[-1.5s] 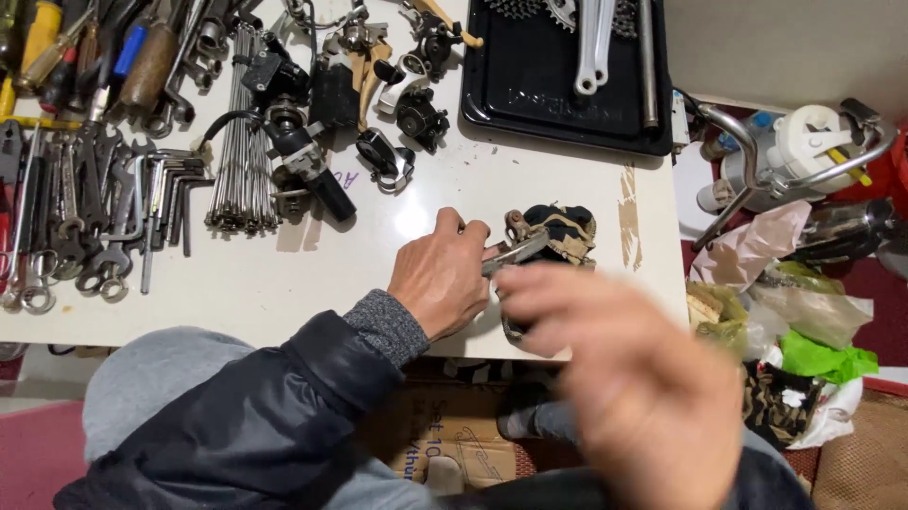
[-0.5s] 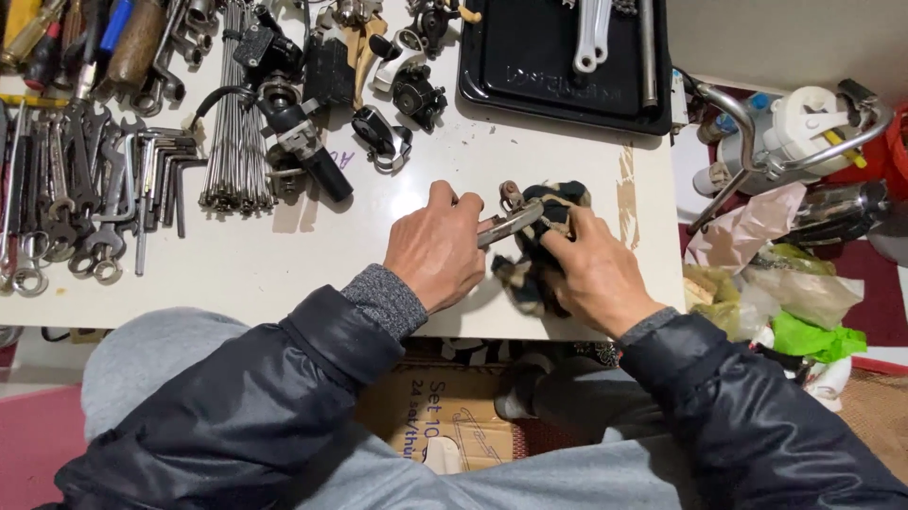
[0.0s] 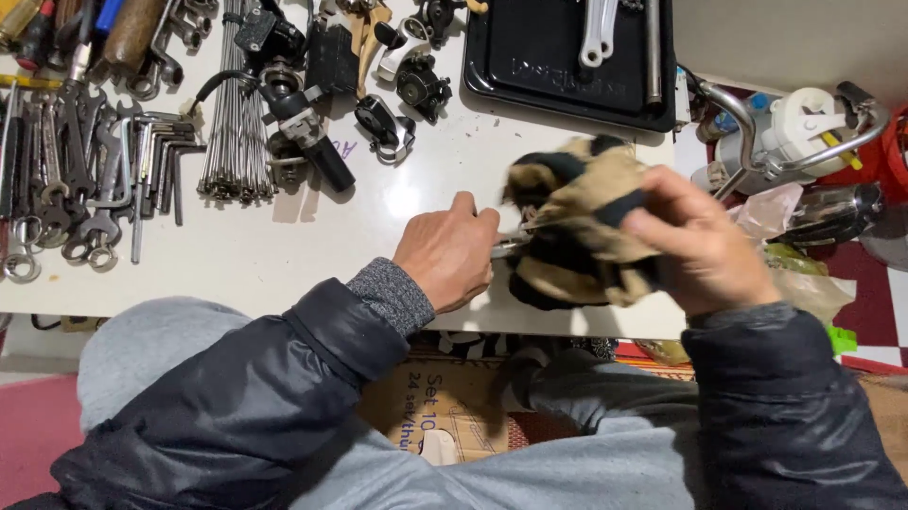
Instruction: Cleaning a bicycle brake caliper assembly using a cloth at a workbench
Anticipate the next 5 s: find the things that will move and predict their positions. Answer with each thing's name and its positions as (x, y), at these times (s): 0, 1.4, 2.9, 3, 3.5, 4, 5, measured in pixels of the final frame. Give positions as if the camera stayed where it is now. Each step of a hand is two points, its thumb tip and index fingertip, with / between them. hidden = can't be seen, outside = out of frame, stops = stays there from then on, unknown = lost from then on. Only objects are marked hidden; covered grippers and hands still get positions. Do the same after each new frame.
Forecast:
curved metal brake caliper: (506, 245) (523, 243) (507, 216) (495, 229) (452, 182) (411, 147) (392, 118)
black and tan cloth: (579, 227) (566, 212) (555, 223) (542, 230) (601, 206) (528, 226) (496, 198)
left hand: (485, 246)/(474, 241) (482, 242)/(485, 235) (489, 151)/(491, 168) (501, 174)/(505, 191) (459, 145)/(438, 119) (409, 83)/(416, 98) (361, 49)/(392, 88)
right hand: (627, 221)/(621, 203) (598, 158)/(597, 156) (550, 221)/(576, 193) (534, 234)/(556, 203) (647, 161)/(661, 154) (515, 256)/(516, 208) (473, 224)/(471, 195)

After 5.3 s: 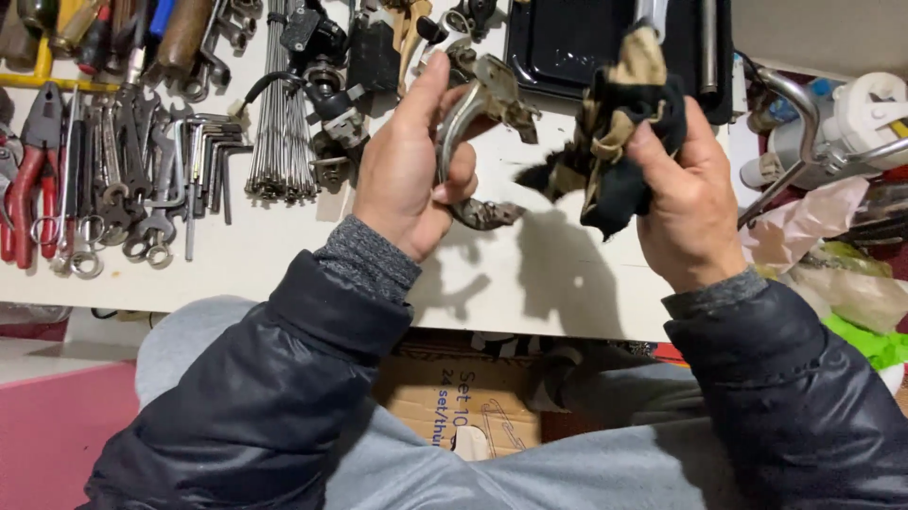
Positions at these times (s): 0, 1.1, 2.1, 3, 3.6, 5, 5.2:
curved metal brake caliper: (457, 130) (533, 191) (537, 209) (537, 200) (541, 193) (524, 186) (519, 174)
black and tan cloth: (620, 139) (633, 153) (630, 156) (649, 162) (648, 205) (623, 202) (623, 209)
left hand: (441, 59)/(477, 110) (542, 113)/(556, 162) (569, 148)/(568, 204) (552, 128)/(556, 195) (546, 123)/(537, 183) (524, 118)/(535, 138) (517, 112)/(534, 130)
right hand: (628, 128)/(623, 99) (616, 138)/(640, 117) (611, 151)/(634, 116) (633, 142)/(647, 126) (622, 196)/(638, 171) (613, 184)/(608, 166) (616, 198)/(610, 180)

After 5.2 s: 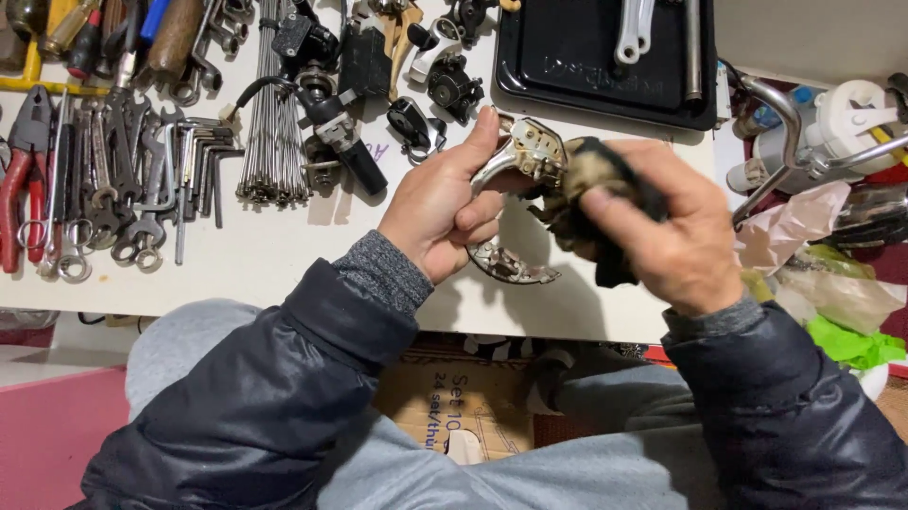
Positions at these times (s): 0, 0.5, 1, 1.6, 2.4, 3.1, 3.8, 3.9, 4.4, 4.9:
curved metal brake caliper: (499, 173) (525, 180) (530, 180) (530, 179) (532, 176) (530, 172) (538, 178) (539, 175) (520, 170) (526, 171)
black and tan cloth: (599, 205) (603, 200) (588, 213) (593, 216) (597, 205) (612, 190) (595, 222) (596, 217) (613, 207) (626, 199)
left hand: (494, 112)/(514, 130) (517, 127)/(533, 145) (524, 136)/(541, 162) (522, 131)/(536, 161) (526, 130)/(525, 167) (522, 127)/(532, 161) (536, 138)/(549, 175) (536, 135)/(541, 183) (505, 123)/(528, 144) (510, 124)/(522, 147)
right hand: (591, 195)/(586, 178) (588, 164)/(597, 165) (575, 185)/(597, 197) (577, 193)/(604, 197) (591, 168)/(608, 166) (612, 158)/(628, 145) (580, 202)/(610, 193) (588, 196)/(612, 187) (608, 183)/(630, 164) (631, 158)/(657, 149)

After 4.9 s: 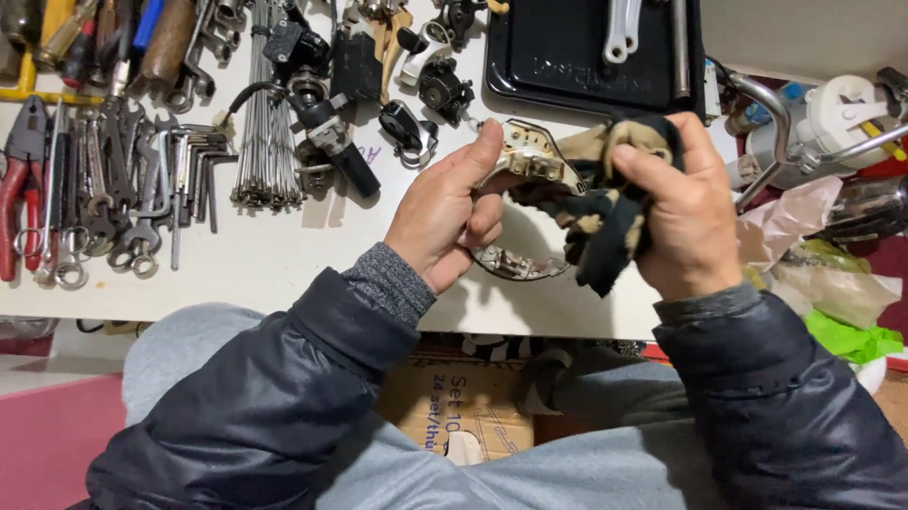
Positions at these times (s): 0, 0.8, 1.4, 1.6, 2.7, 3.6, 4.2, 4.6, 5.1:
curved metal brake caliper: (514, 170) (490, 180) (501, 194) (501, 201) (513, 199) (519, 183) (524, 181) (523, 168) (529, 166)
black and tan cloth: (613, 195) (601, 211) (602, 210) (603, 211) (616, 209) (567, 212) (569, 213) (539, 200) (544, 206)
left hand: (495, 124)/(511, 147) (485, 130)/(499, 139) (499, 129)/(507, 158) (500, 131)/(538, 188) (465, 122)/(503, 143) (503, 143)/(520, 161) (499, 147)/(515, 159) (485, 144)/(509, 144) (497, 151)/(523, 147)
right hand: (617, 155)/(642, 146) (610, 161)/(623, 154) (594, 169)/(613, 163) (588, 171)/(611, 165) (604, 176)/(631, 158) (542, 211)/(557, 197) (560, 196)/(569, 174) (509, 216)/(507, 203) (520, 195)/(511, 190)

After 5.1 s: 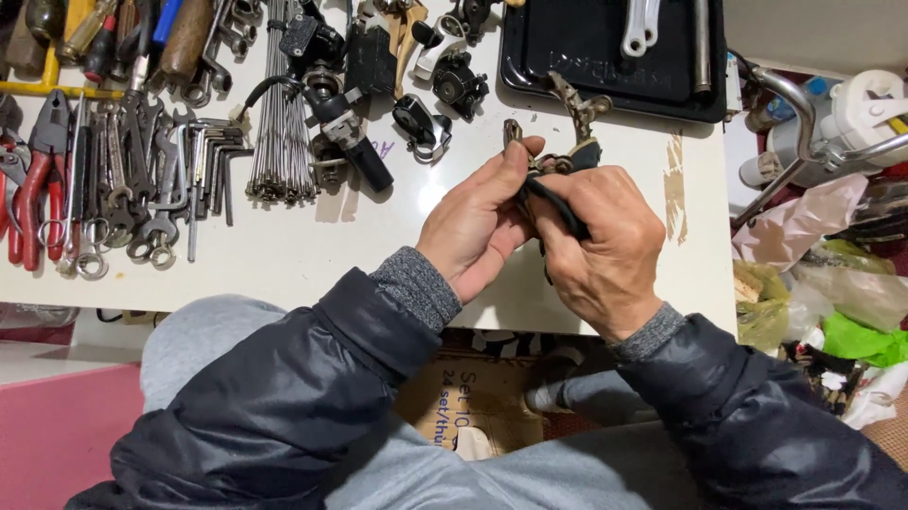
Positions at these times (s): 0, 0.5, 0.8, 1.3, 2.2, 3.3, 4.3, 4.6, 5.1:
curved metal brake caliper: (546, 160) (546, 159) (544, 168) (543, 172) (534, 164) (531, 166) (539, 176) (533, 176) (538, 189)
black and tan cloth: (562, 201) (558, 185) (555, 185) (563, 183) (560, 172) (567, 203) (584, 195) stops
left hand: (514, 145)/(540, 141) (512, 144)/(538, 142) (505, 149)/(529, 145) (501, 142)/(533, 146) (487, 134)/(521, 141) (478, 135)/(516, 144) (491, 138)/(529, 152) (487, 139)/(523, 154) (490, 144)/(524, 163)
right hand: (538, 190)/(528, 184) (534, 185)/(528, 181) (530, 199)/(524, 200) (534, 208)/(528, 206) (541, 203)/(532, 201) (562, 189)/(555, 181) (573, 176)/(572, 171) (575, 183)/(572, 179) (575, 191)/(568, 182)

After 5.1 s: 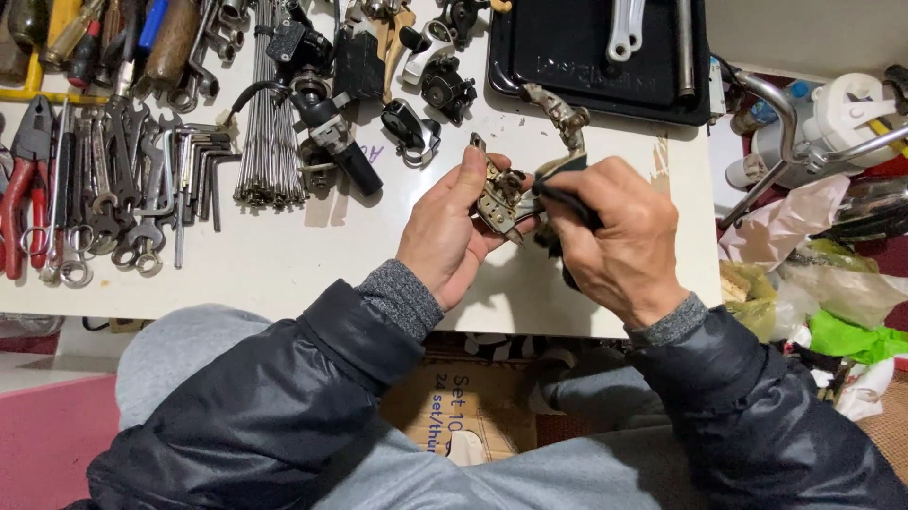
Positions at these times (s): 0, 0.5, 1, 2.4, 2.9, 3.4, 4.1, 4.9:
curved metal brake caliper: (522, 191) (532, 184) (527, 180) (523, 176) (530, 184) (534, 229) (528, 233) (544, 212)
black and tan cloth: (563, 201) (558, 229) (582, 221) (561, 203) (624, 179) (593, 190) (665, 169) (680, 169)
left hand: (474, 147)/(508, 166) (492, 153)/(518, 167) (474, 134)/(509, 151) (488, 135)/(512, 155) (481, 118)/(506, 146) (533, 167)/(543, 199) (484, 128)/(521, 162) (477, 157)/(528, 174)
right hand: (558, 193)/(552, 185) (554, 204)/(543, 190) (570, 180)/(567, 167) (550, 203)/(554, 177) (616, 165)/(632, 137) (578, 199)/(581, 143) (672, 140)/(663, 116) (684, 148)/(670, 112)

